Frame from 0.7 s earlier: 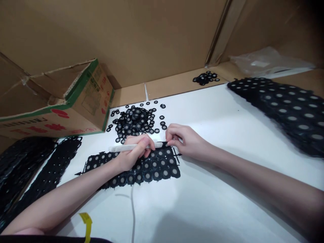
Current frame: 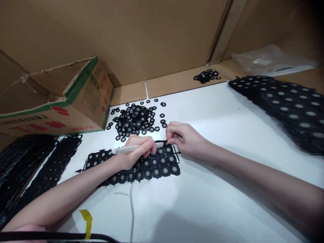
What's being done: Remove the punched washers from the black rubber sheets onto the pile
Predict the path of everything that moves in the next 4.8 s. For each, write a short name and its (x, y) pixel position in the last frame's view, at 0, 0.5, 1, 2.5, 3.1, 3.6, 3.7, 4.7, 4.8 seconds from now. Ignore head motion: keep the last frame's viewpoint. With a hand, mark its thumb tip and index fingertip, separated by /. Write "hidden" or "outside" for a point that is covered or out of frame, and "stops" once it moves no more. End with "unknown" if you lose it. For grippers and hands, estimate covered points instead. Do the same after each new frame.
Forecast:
white pen-shaped tool: (138, 148) (136, 149) (135, 154) (138, 166) (139, 169) (141, 169) (141, 169) (140, 180) (140, 180)
left hand: (152, 140)/(152, 156) (150, 141)/(149, 157) (152, 144)/(151, 162) (156, 154)/(155, 176) (159, 156)/(155, 179) (161, 159)/(154, 182) (161, 159)/(153, 182) (161, 169)/(152, 195) (161, 169)/(153, 195)
right hand: (171, 139)/(172, 142) (169, 146)/(170, 145) (174, 149)/(175, 149) (177, 158)/(176, 149) (179, 158)/(177, 149) (179, 159)/(178, 151) (179, 158)/(177, 151) (180, 178)/(178, 156) (180, 178)/(178, 156)

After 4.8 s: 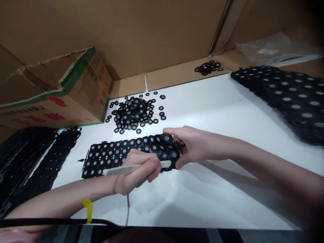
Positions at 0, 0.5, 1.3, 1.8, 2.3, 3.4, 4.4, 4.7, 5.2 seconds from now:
white pen-shaped tool: (137, 168) (138, 167) (139, 169) (136, 159) (131, 139) (128, 143) (131, 150) (127, 155) (129, 163)
left hand: (158, 157)/(149, 182) (159, 157)/(150, 183) (162, 162)/(152, 183) (154, 151)/(146, 176) (145, 130)/(143, 148) (144, 135)/(141, 155) (149, 141)/(144, 161) (146, 143)/(142, 167) (148, 151)/(145, 174)
right hand: (177, 167)/(175, 146) (178, 167)/(177, 146) (178, 167)/(178, 149) (180, 166)/(179, 144) (163, 134)/(163, 136) (165, 144)/(164, 139) (170, 145)/(170, 143) (169, 155)/(169, 145) (170, 158)/(171, 146)

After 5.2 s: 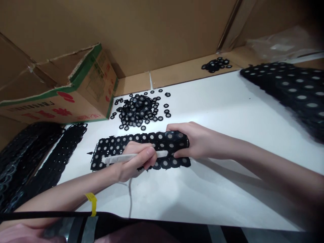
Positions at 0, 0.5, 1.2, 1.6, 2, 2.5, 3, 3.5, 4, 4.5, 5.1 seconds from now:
white pen-shaped tool: (135, 157) (138, 161) (135, 161) (138, 160) (139, 161) (131, 138) (131, 139) (133, 141) (130, 147) (133, 148) (131, 151)
left hand: (154, 147)/(150, 169) (159, 151)/(151, 172) (154, 154)/(146, 177) (158, 153)/(148, 177) (159, 156)/(149, 178) (146, 128)/(144, 146) (147, 129)/(145, 146) (148, 132)/(145, 150) (146, 138)/(144, 157) (150, 138)/(144, 158) (147, 140)/(145, 159)
right hand: (175, 155)/(177, 143) (175, 156)/(174, 145) (175, 163)/(174, 147) (176, 163)/(175, 147) (176, 164)/(171, 147) (164, 134)/(166, 134) (164, 133)/(166, 135) (165, 138)/(166, 135) (172, 142)/(169, 140) (173, 142)/(168, 141) (168, 154)/(169, 141)

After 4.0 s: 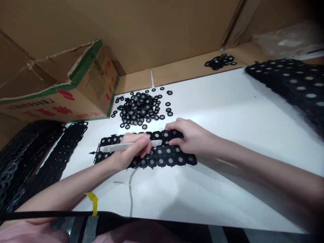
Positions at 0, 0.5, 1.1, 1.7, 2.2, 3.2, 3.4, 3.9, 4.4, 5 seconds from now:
white pen-shaped tool: (131, 146) (134, 147) (132, 150) (131, 157) (134, 159) (134, 166) (134, 166) (138, 165) (135, 156) (133, 139)
black punched rubber sheet: (145, 149) (145, 149) (146, 149) (146, 150) (146, 150) (149, 150) (148, 150) (148, 150) (153, 149) (154, 150)
left hand: (148, 137)/(145, 156) (152, 138)/(145, 157) (148, 140)/(146, 158) (150, 146)/(146, 168) (154, 149)/(145, 171) (154, 157)/(146, 181) (154, 157)/(146, 181) (159, 160)/(148, 181) (152, 149)/(142, 172) (148, 129)/(147, 146)
right hand: (174, 141)/(170, 139) (175, 141)/(170, 140) (170, 153)/(171, 141) (171, 153)/(173, 140) (171, 154)/(171, 141) (175, 165)/(171, 146) (175, 165)/(170, 146) (176, 164)/(172, 146) (179, 161)/(174, 140) (168, 133)/(165, 133)

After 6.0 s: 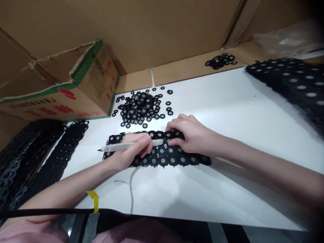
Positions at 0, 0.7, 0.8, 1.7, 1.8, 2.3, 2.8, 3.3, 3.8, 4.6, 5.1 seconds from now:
white pen-shaped tool: (133, 145) (137, 149) (137, 149) (136, 159) (136, 159) (138, 161) (137, 162) (136, 164) (139, 164) (139, 134) (141, 138)
black punched rubber sheet: (155, 148) (156, 149) (156, 149) (159, 149) (159, 149) (159, 150) (160, 149) (161, 148) (160, 148) (166, 143) (166, 143)
left hand: (148, 135)/(144, 155) (156, 140)/(149, 159) (156, 140)/(150, 159) (156, 148)/(148, 171) (155, 148)/(148, 171) (157, 152)/(148, 172) (155, 154)/(152, 172) (154, 156)/(146, 178) (160, 158)/(149, 178) (152, 125)/(151, 141) (157, 128)/(152, 144)
right hand: (170, 140)/(169, 137) (172, 141)/(171, 139) (171, 142)/(171, 138) (174, 154)/(174, 145) (174, 155)/(174, 144) (175, 155)/(172, 144) (174, 165)/(173, 147) (176, 162)/(171, 146) (177, 163)/(173, 148) (169, 126)/(171, 128) (170, 128)/(171, 129)

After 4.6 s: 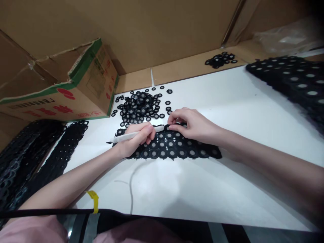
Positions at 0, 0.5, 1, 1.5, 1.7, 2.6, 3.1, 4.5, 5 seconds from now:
white pen-shaped tool: (138, 134) (140, 138) (136, 143) (138, 144) (139, 146) (135, 152) (137, 152) (136, 158) (138, 159)
black punched rubber sheet: (166, 143) (165, 143) (166, 142) (166, 142) (166, 142) (167, 144) (168, 144) (170, 146) (172, 147)
left hand: (151, 125)/(150, 141) (156, 128)/(152, 144) (152, 133)/(150, 151) (155, 134)/(151, 153) (157, 137)/(150, 155) (154, 144)/(150, 163) (155, 144)/(151, 164) (155, 150)/(146, 172) (158, 151)/(150, 174)
right hand: (169, 126)/(170, 128) (170, 127)/(171, 129) (169, 136)/(171, 133) (170, 136)/(172, 134) (171, 136)/(172, 134) (174, 149)/(175, 138) (175, 148)/(174, 138) (174, 158)/(174, 141) (178, 160)/(177, 142)

